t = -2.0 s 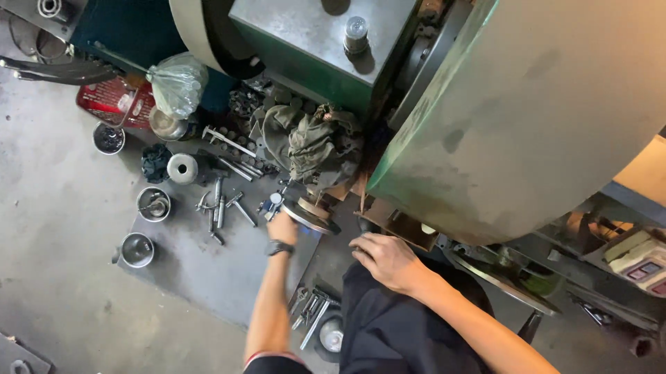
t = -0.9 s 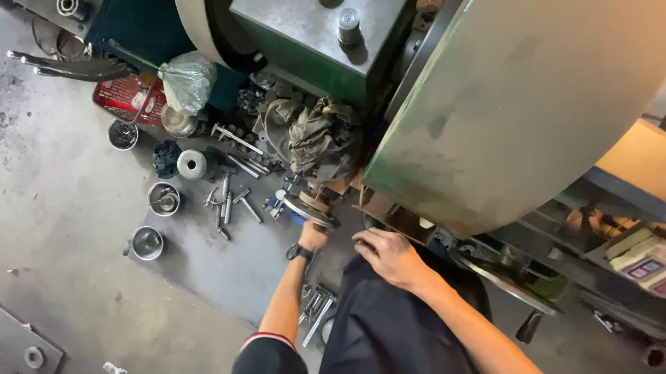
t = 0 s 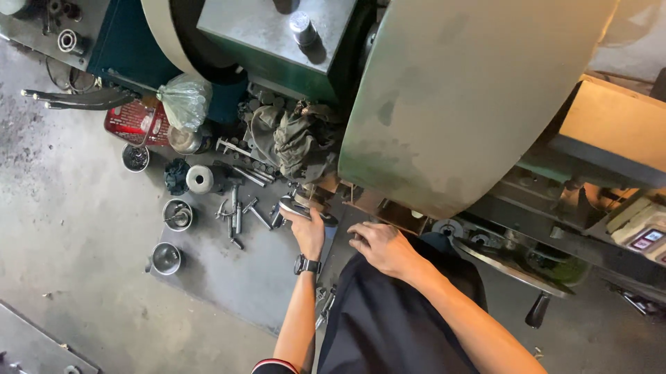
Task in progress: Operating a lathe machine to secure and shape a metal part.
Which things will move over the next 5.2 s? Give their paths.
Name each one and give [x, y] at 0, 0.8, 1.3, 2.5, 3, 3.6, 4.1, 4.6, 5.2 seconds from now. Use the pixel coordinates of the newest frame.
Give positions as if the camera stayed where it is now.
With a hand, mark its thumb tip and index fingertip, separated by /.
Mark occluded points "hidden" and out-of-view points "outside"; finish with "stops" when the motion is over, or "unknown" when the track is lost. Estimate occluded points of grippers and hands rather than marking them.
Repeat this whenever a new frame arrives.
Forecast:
small metal handwheel: [307, 211] [315, 215] [310, 222] [301, 212] [301, 212] [301, 212] [301, 212] [294, 205] [288, 205]
left hand: [313, 209]/[278, 207] [297, 199]/[298, 205] [292, 202]/[295, 208] [647, 242]/outside [645, 243]/outside [597, 314]/[611, 297] [288, 222]/[289, 219] [286, 193]/[266, 194] [280, 189]/[261, 194]
right hand: [351, 243]/[352, 232] [357, 247]/[358, 236] [361, 255]/[362, 243] [661, 256]/outside outside outside [412, 284]/[411, 267] [387, 272]/[387, 236] [389, 278]/[392, 245]

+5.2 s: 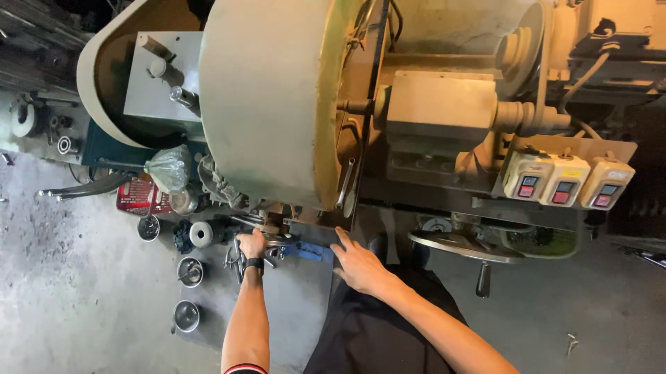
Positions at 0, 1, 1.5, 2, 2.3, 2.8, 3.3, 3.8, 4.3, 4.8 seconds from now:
left hand: [255, 227]/[242, 236] [256, 227]/[243, 234] [257, 227]/[246, 235] [258, 227]/[252, 235] [256, 227]/[250, 235] [257, 227]/[257, 235] [275, 259]/[260, 268] [463, 168]/[470, 126] [461, 166]/[472, 115] [460, 166]/[471, 116]
right hand: [336, 274]/[334, 245] [338, 276]/[335, 246] [340, 275]/[338, 246] [341, 274]/[338, 246] [340, 272]/[338, 244] [340, 272]/[339, 245] [474, 251]/[487, 239] [495, 271]/[510, 262] [473, 262]/[475, 270] [433, 255]/[434, 263]

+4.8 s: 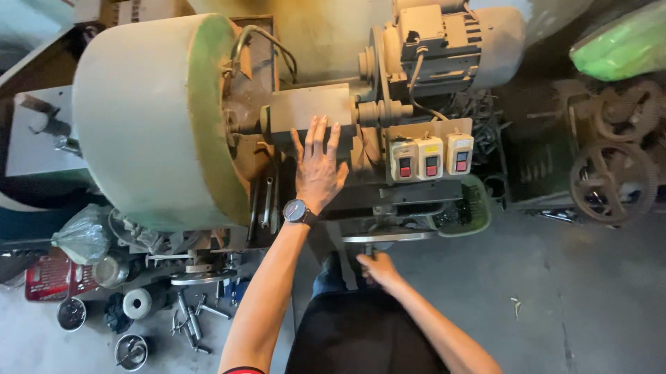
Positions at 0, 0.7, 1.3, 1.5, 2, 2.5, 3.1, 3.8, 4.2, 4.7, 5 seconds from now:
large handwheel with crank handle: [388, 236] [386, 237] [384, 239] [381, 240] [382, 240] [384, 238] [381, 239] [381, 239] [381, 239] [381, 239] [375, 241]
left hand: [345, 167]/[337, 122] [349, 169]/[337, 123] [348, 169]/[336, 125] [350, 175]/[336, 125] [345, 170]/[331, 126] [350, 168]/[336, 126] [198, 295]/[195, 297] [192, 270]/[185, 281] [178, 267]/[155, 294] [335, 197]/[330, 173] [352, 154]/[348, 117]
right hand: [359, 255]/[362, 263] [379, 255]/[380, 264] [397, 252]/[400, 261] [416, 249]/[421, 261] [342, 257]/[345, 267] [403, 254]/[404, 260] [328, 284]/[328, 272] [267, 288]/[254, 250] [267, 289]/[260, 257] [445, 236]/[447, 233] [406, 250]/[408, 244]

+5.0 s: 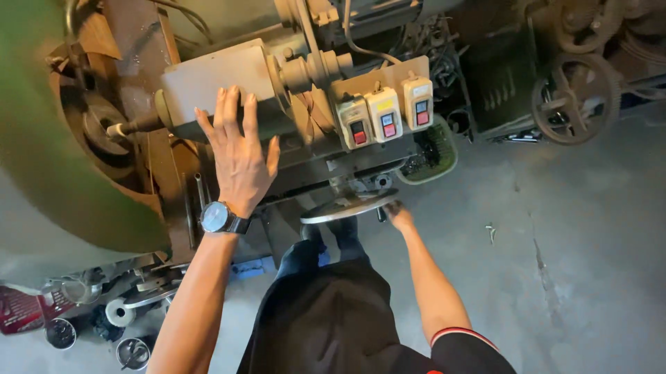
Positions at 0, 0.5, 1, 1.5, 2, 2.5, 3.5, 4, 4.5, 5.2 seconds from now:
large handwheel with crank handle: [350, 207] [351, 206] [357, 207] [353, 211] [355, 213] [360, 209] [358, 213] [356, 217] [356, 212] [352, 225]
left hand: [273, 138]/[249, 95] [276, 150]/[247, 98] [277, 145]/[245, 101] [271, 144]/[241, 101] [281, 147]/[252, 101] [274, 148]/[245, 101] [279, 146]/[244, 100] [280, 146]/[244, 100] [285, 148]/[249, 101] [272, 147]/[238, 108]
right hand: [383, 208]/[384, 201] [392, 201]/[395, 202] [324, 232]/[329, 241] [366, 222]/[370, 228] [386, 216]/[393, 224] [314, 234]/[321, 246] [322, 233]/[327, 241] [369, 224]/[375, 230] [392, 211]/[400, 213] [352, 232]/[355, 237]

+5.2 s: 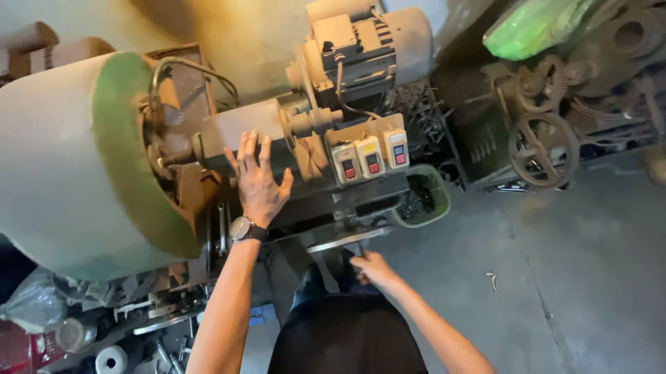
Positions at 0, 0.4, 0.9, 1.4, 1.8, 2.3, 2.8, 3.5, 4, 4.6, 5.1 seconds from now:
large handwheel with crank handle: [351, 239] [352, 237] [352, 237] [352, 237] [352, 237] [358, 248] [367, 244] [356, 239] stops
grey-green hinged chuck guard: [83, 166] [83, 166] [83, 166] [83, 166] [83, 166] [83, 166] [83, 166] [83, 166] [83, 166] [117, 168] [113, 110]
left hand: [289, 170]/[267, 137] [328, 199]/[326, 172] [364, 199]/[362, 166] [366, 199]/[364, 168] [366, 201]/[366, 172] [332, 246]/[327, 229] [349, 247]/[345, 229] [349, 246]/[346, 229] [243, 267]/[224, 256] [135, 268]/[70, 268] unknown
right hand: [353, 259]/[355, 265] [416, 224]/[420, 219] [389, 196]/[389, 163] [385, 197]/[387, 165] [386, 191]/[388, 166] [376, 270]/[380, 260] [325, 283]/[326, 275] [319, 284]/[318, 279] [381, 245]/[381, 239] [239, 294]/[235, 288] [237, 277]/[238, 270]

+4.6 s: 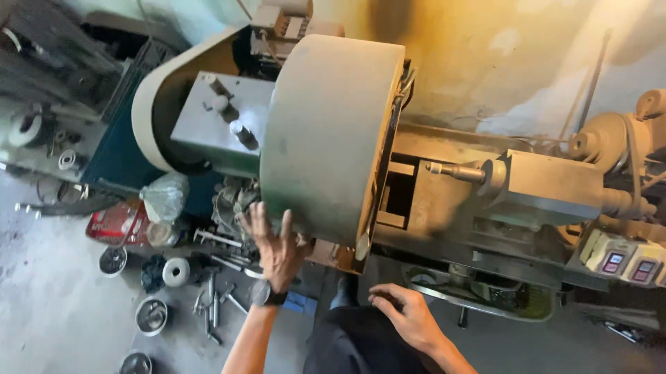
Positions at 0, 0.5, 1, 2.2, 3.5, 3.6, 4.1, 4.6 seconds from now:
grey-green hinged chuck guard: [331, 135] [354, 87] [378, 37] [371, 56] stops
small cylindrical metal part: hidden hidden hidden [386, 202] [379, 151] [379, 152] [372, 155] [373, 163]
round steel lathe chuck: hidden [335, 135] [335, 135] [335, 135] [348, 130] [348, 131] [349, 133] [344, 139]
right hand: [377, 300]/[372, 290] [379, 282]/[377, 274] [392, 260]/[386, 255] [382, 216]/[380, 201] [377, 159]/[382, 147] [377, 158]/[382, 145] [375, 157]/[377, 148] [395, 120]/[358, 128]

